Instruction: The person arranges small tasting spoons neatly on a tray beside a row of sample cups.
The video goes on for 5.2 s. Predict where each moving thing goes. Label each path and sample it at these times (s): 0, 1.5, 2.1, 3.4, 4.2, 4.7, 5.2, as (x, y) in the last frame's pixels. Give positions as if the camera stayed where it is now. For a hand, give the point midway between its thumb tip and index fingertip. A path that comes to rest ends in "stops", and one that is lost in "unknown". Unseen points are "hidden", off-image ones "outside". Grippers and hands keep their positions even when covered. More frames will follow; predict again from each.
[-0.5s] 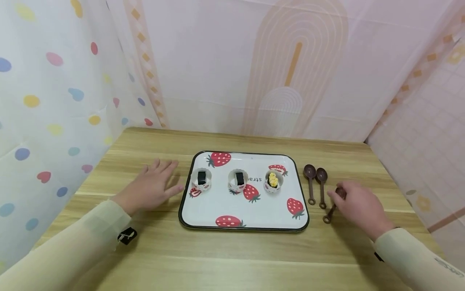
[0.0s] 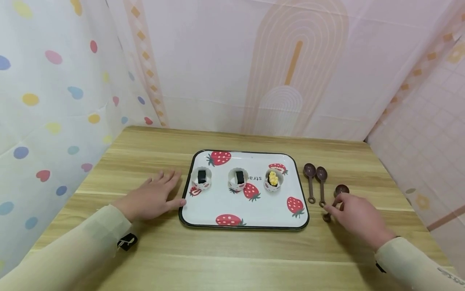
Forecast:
brown plastic spoon: (336, 201) (336, 199) (336, 198) (332, 186) (297, 179) (280, 178) (260, 178)
left hand: (175, 186) (179, 192) (179, 200) unknown
right hand: (317, 207) (318, 215) (319, 212) (316, 204) (284, 196) (266, 195) (247, 195)

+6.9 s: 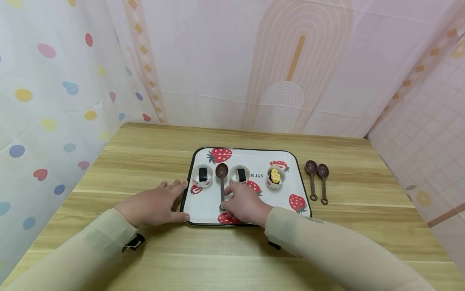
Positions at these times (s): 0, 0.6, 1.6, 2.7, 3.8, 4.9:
right hand: (212, 201) (211, 202) (211, 202) (211, 202) (229, 187) (254, 171)

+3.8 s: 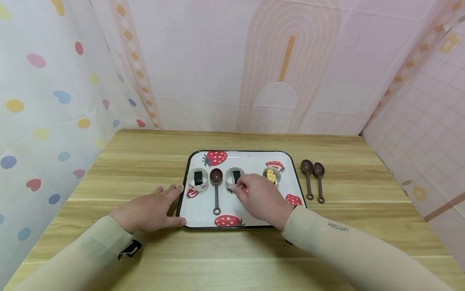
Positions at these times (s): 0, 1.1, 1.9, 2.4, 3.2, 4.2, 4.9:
right hand: (225, 189) (250, 172) (264, 171) unknown

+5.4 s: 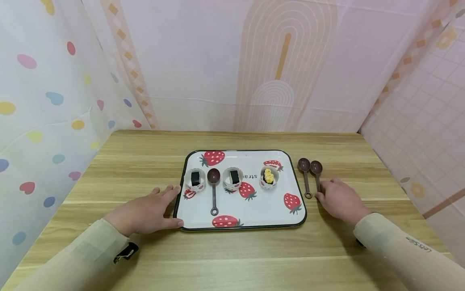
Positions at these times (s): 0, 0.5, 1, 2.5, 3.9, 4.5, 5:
brown plastic spoon: (318, 179) (318, 178) (319, 178) (319, 174) (288, 171) (275, 173) (267, 174)
right hand: (307, 192) (308, 195) (309, 194) (307, 188) (278, 186) (266, 190) (259, 191)

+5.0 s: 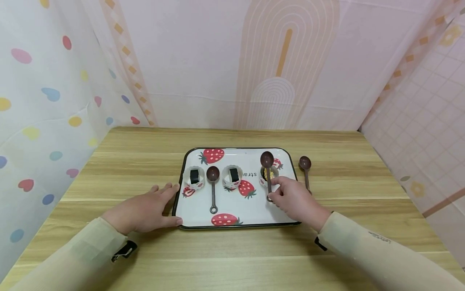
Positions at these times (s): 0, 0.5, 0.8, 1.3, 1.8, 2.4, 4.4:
brown plastic spoon: (268, 174) (262, 177) (259, 179) (256, 181) (255, 183) stops
right hand: (259, 190) (252, 193) (248, 196) (246, 198) (245, 200) stops

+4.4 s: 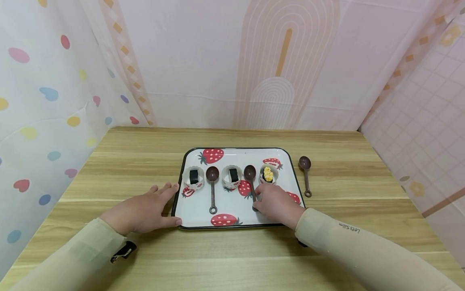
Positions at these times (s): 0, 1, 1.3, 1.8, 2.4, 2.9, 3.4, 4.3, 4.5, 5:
right hand: (243, 202) (242, 202) (242, 201) (243, 201) (245, 194) (250, 182) (254, 176) (260, 173) (262, 173) (268, 172)

